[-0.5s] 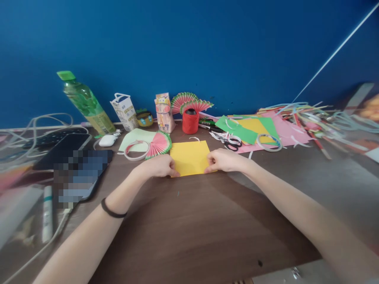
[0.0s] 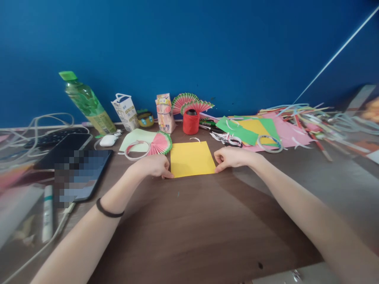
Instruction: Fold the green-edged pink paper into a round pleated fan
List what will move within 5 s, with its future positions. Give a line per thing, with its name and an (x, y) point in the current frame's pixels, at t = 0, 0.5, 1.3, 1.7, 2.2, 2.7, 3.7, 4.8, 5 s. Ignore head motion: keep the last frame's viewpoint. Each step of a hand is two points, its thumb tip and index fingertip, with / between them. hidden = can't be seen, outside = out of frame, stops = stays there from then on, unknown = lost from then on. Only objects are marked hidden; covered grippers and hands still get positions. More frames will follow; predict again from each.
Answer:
left hand: (173, 178)/(162, 178) (185, 169)/(191, 164) (208, 199)/(200, 176) (173, 194)/(175, 178) (186, 171)/(187, 174) (183, 173)/(184, 177) (181, 172)/(181, 173) stops
right hand: (216, 172)/(223, 164) (215, 173)/(222, 165) (215, 173)/(222, 165) (214, 172)/(222, 165) (217, 175)/(221, 168) (208, 175)/(210, 172) (204, 170)/(211, 171) stops

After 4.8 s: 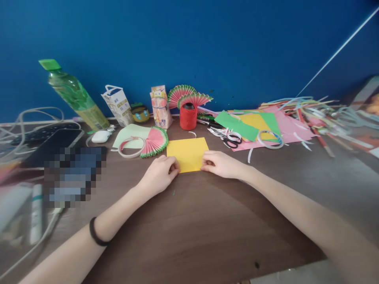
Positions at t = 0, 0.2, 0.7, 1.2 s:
left hand: (177, 170)/(177, 173) (177, 170)/(177, 173) (175, 171)/(175, 166) (167, 171)/(175, 167)

